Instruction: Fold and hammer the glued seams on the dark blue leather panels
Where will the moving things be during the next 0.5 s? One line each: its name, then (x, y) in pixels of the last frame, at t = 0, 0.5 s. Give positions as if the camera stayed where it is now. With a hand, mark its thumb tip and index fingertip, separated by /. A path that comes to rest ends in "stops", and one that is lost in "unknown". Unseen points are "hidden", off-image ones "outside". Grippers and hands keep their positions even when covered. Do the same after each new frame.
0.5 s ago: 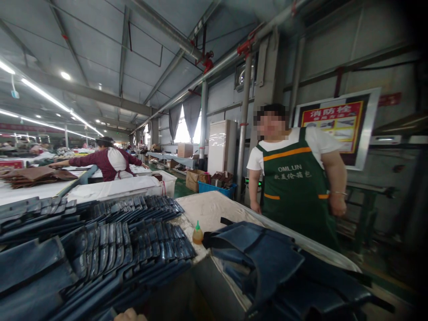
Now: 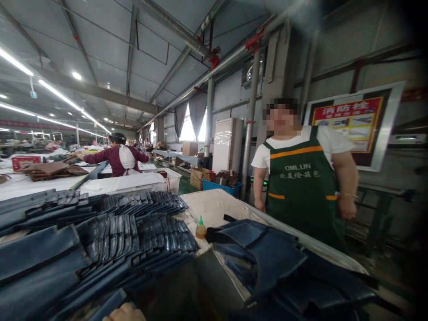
dark blue leather panel: (112, 306) outside

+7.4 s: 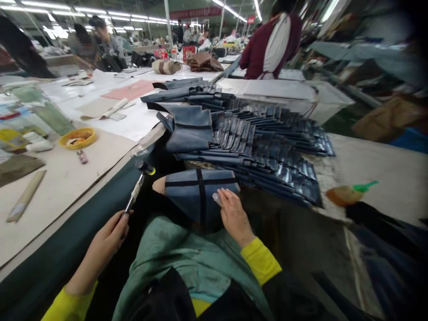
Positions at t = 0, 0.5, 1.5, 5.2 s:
black-handled hammer: (132, 200) (144, 198) (99, 161) (99, 161)
left hand: (130, 215)/(132, 210) (138, 215)/(142, 210) (129, 165)/(130, 162) unknown

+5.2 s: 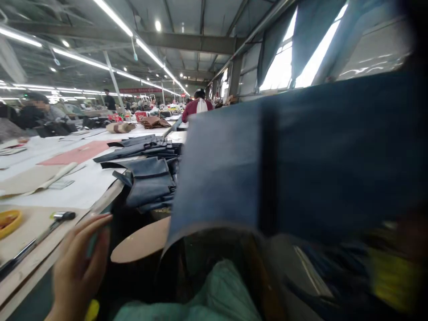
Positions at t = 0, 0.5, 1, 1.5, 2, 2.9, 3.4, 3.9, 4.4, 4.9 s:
dark blue leather panel: (148, 180) (148, 180) (148, 180) (148, 180) (149, 178) (129, 195) (96, 245) (87, 247) (140, 235) (137, 234)

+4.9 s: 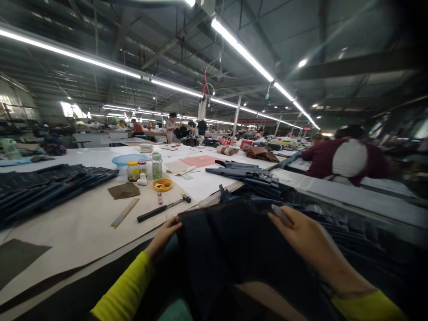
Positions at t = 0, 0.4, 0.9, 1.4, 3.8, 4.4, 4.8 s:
dark blue leather panel: (234, 254) (227, 205) (242, 238) (265, 303) (254, 289) (256, 300) (251, 297)
left hand: (184, 224)/(182, 226) (169, 192)/(167, 191) (187, 222)/(184, 222) (212, 253)/(212, 249) (264, 249)/(255, 253) (276, 302)/(282, 285) (287, 310)/(294, 296)
right hand: (269, 216)/(281, 226) (271, 186)/(282, 197) (266, 209)/(277, 218) (308, 274)/(313, 288) (319, 301)/(309, 302) outside outside

